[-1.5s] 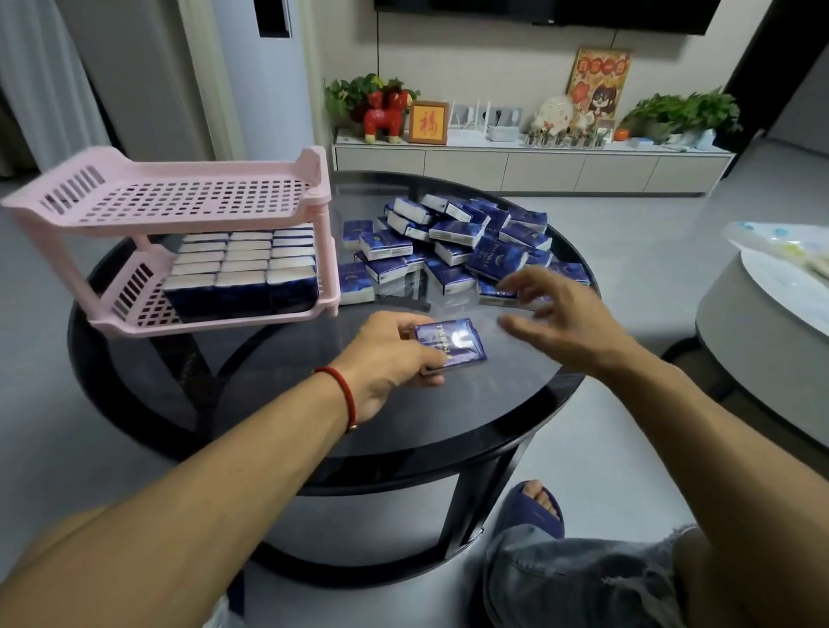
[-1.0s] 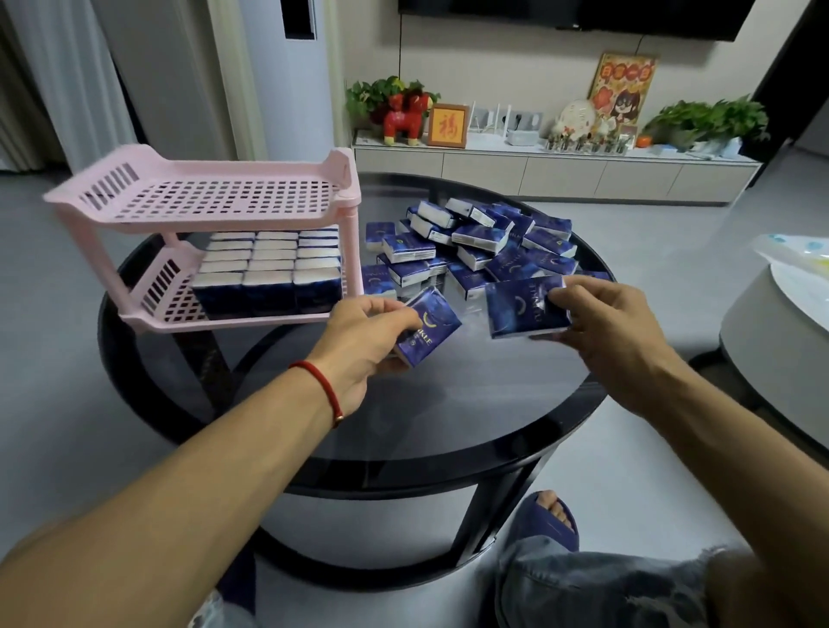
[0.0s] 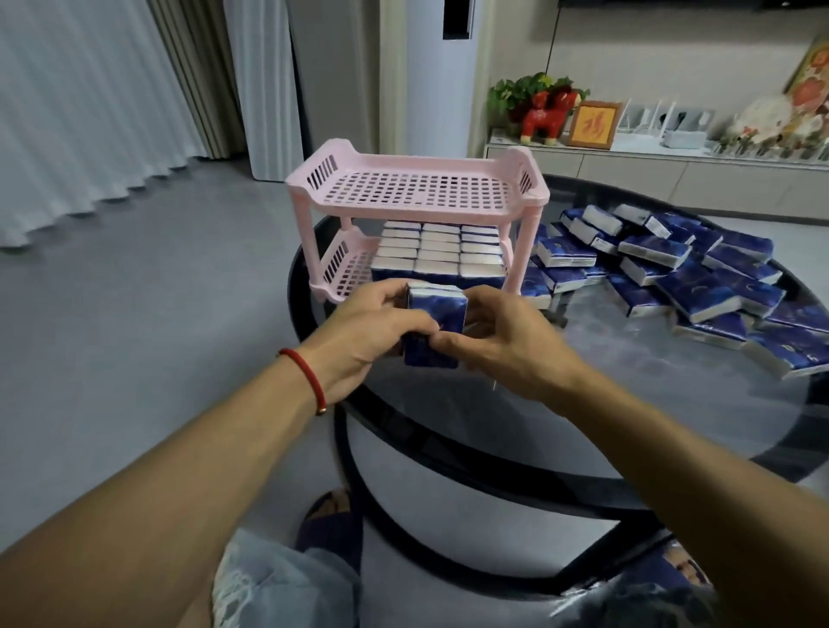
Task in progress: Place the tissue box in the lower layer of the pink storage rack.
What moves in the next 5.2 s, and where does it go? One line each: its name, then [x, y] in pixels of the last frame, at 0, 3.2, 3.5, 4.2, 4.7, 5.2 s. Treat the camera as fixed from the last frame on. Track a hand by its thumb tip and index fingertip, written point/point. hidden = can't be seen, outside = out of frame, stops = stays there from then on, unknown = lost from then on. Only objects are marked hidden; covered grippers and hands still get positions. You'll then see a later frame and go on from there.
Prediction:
blue tissue pack: [425, 311] hidden hidden [389, 231] stops
blue tissue pack: [437, 329] hidden hidden [383, 244] stops
blue tissue pack: [534, 287] [534, 287] [534, 287] [534, 287] [534, 287] [599, 322]
right hand: [430, 341]/[445, 319] [557, 273]/[554, 263] [552, 265]/[551, 255] [539, 265]/[538, 256] [573, 326]/[565, 289] [588, 337]/[598, 328]

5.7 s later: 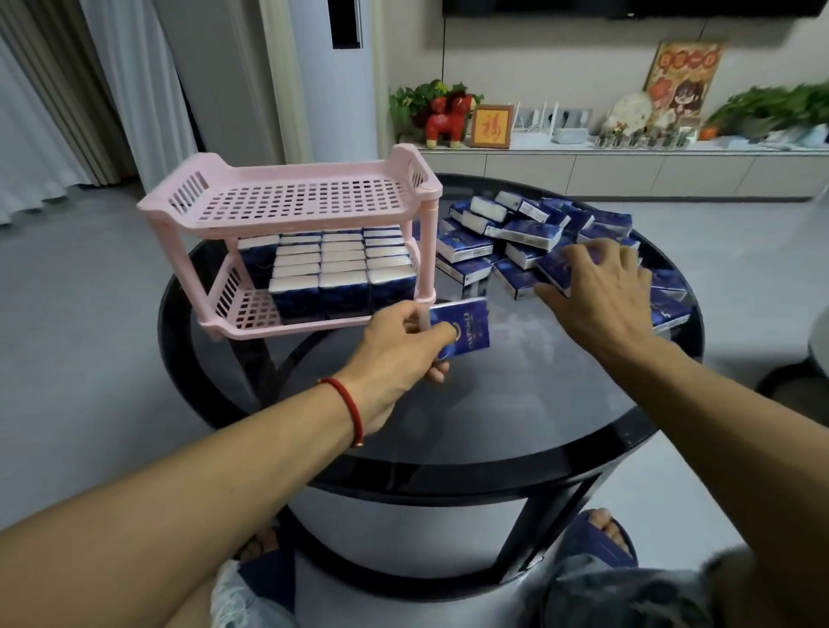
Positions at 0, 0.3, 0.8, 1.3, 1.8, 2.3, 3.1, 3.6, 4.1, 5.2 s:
blue tissue pack: [460, 326] [436, 332] [382, 363] [326, 356] [244, 262] [252, 259] [251, 256] [255, 247] stops
blue tissue pack: [561, 267] [565, 266] [425, 326] [337, 323] [242, 295] [250, 288] [252, 288] [253, 277] stops
left hand: [446, 332]/[442, 332] [420, 313]/[425, 310] [378, 301]/[398, 299] [330, 338]/[330, 293] [227, 320]/[203, 283] [246, 325]/[189, 265] [252, 324]/[199, 270] [253, 318]/[203, 272] [250, 319]/[202, 272] [362, 365]/[360, 325]
right hand: [540, 284]/[563, 262] [560, 273]/[571, 263] [424, 332]/[410, 288] [335, 337]/[340, 324] [243, 310]/[262, 274] [247, 288]/[267, 248] [254, 290]/[270, 251] [259, 267]/[275, 241] [263, 270]/[275, 237] [490, 289]/[496, 278]

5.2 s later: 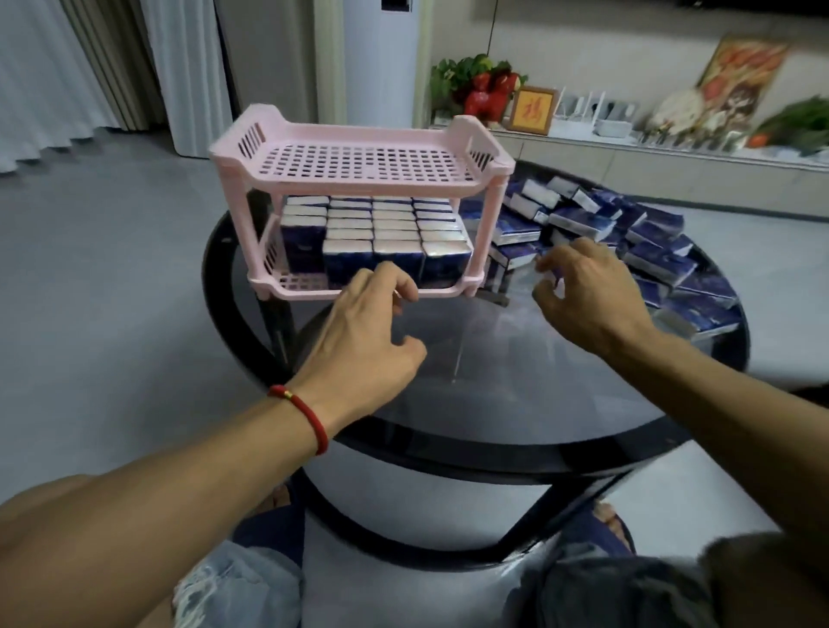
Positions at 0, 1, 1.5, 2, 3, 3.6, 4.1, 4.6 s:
blue tissue pack: hidden [543, 318] [538, 320] [506, 297] [359, 303] [280, 225] [296, 228] [300, 222]
blue tissue pack: hidden [620, 309] [623, 310] [597, 296] [336, 335] [226, 254] [261, 251] [261, 248]
left hand: [412, 339]/[416, 300] [546, 334]/[513, 297] [557, 326]/[513, 288] [524, 322]/[505, 269] [365, 365]/[355, 298] [295, 310]/[241, 216] [301, 268]/[266, 234] [310, 258]/[267, 232]
right hand: [538, 278]/[543, 268] [604, 335]/[609, 286] [608, 315]/[599, 294] [585, 283]/[554, 294] [361, 346]/[361, 295] [289, 267]/[296, 220] [300, 262]/[323, 214] [323, 279]/[332, 219]

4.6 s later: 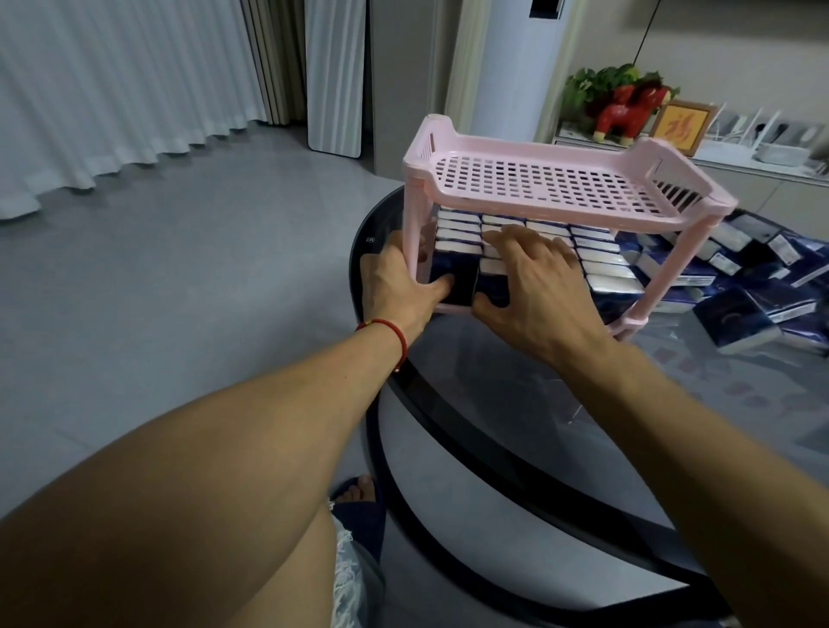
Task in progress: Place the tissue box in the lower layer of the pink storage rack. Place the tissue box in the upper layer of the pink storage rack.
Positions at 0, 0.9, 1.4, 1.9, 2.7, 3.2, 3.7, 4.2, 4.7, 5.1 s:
blue tissue pack: [455, 268] [564, 268] [564, 268] hidden hidden hidden hidden hidden hidden hidden
blue tissue pack: [736, 321] [739, 313] [765, 347] [477, 305] [456, 282] stops
blue tissue pack: outside outside outside outside outside outside outside outside [765, 439] [745, 412]
left hand: [458, 272]/[419, 241] [524, 332]/[546, 295] [634, 363]/[634, 325] [466, 310]/[501, 268] [447, 286]/[472, 252] [457, 306]/[466, 254] [573, 363]/[614, 317] [708, 396]/[752, 373] [819, 461]/[774, 363] [783, 445]/[777, 357]
right hand: [473, 297]/[490, 237] [721, 338]/[756, 312] [778, 392]/[770, 318] [579, 328]/[555, 265] [529, 334]/[518, 256] [512, 338]/[535, 246] [659, 344]/[640, 333] outside outside outside

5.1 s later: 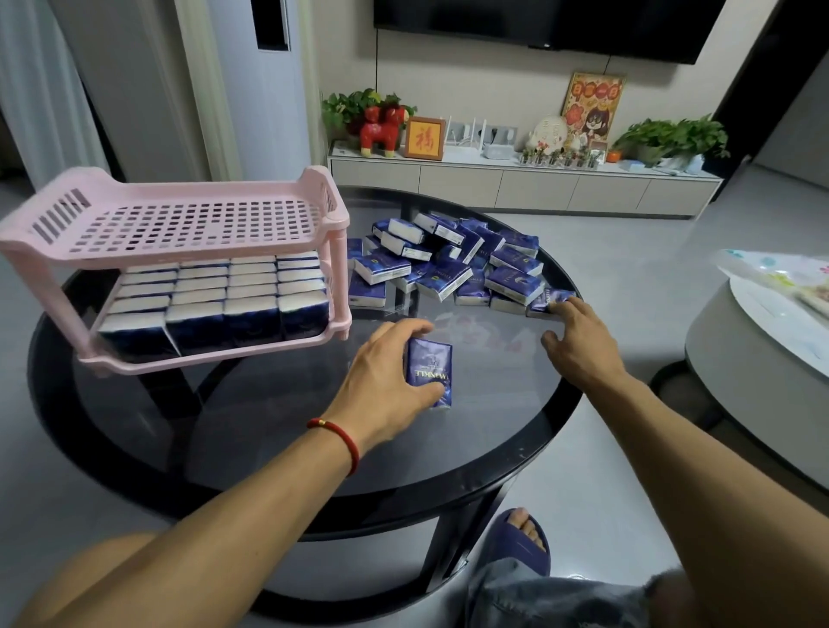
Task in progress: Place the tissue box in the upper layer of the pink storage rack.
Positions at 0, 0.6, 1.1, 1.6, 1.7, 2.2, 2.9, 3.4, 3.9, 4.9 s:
blue tissue pack: [429, 370] [411, 354] [377, 334] [307, 349] [302, 353] [275, 322] [276, 152] [280, 148] stops
blue tissue pack: [552, 302] [539, 341] [436, 354] [377, 348] [353, 351] [308, 345] [277, 181] [284, 180] stops
left hand: [443, 388]/[429, 323] [420, 374]/[404, 312] [376, 372]/[365, 291] [278, 346]/[310, 332] [280, 358]/[314, 325] [301, 353]/[291, 287] [270, 194]/[269, 145] [281, 207]/[295, 147] [290, 204]/[300, 148] [275, 142]/[243, 67]
right hand: [547, 335]/[549, 307] [536, 364]/[545, 331] [445, 340]/[420, 321] [391, 345]/[358, 308] [361, 347]/[329, 305] [314, 344]/[299, 296] [330, 279]/[337, 277] [335, 278]/[337, 281] [335, 279]/[333, 280] [360, 260]/[359, 266]

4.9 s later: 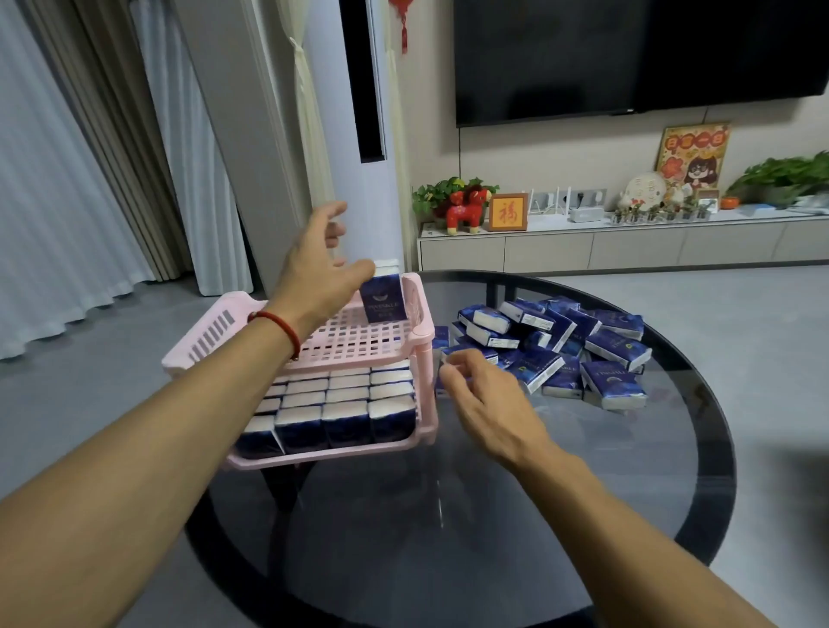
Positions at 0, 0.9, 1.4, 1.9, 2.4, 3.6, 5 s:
blue tissue pack: [535, 368] [511, 413] [485, 442] [481, 448] [440, 439] [346, 276] [384, 276]
blue tissue pack: [613, 385] [613, 385] [603, 384] [510, 447] [465, 473] [351, 320] [385, 306]
left hand: [368, 264]/[345, 208] [503, 448]/[489, 412] [477, 479]/[467, 442] [461, 483]/[499, 425] [451, 475]/[446, 409] [354, 332]/[342, 267] [388, 330]/[381, 249]
right hand: [444, 364]/[443, 366] [539, 392]/[514, 415] [600, 405]/[605, 370] [526, 455]/[505, 438] [482, 476]/[465, 409] [463, 380]/[438, 390] [457, 417]/[453, 424]

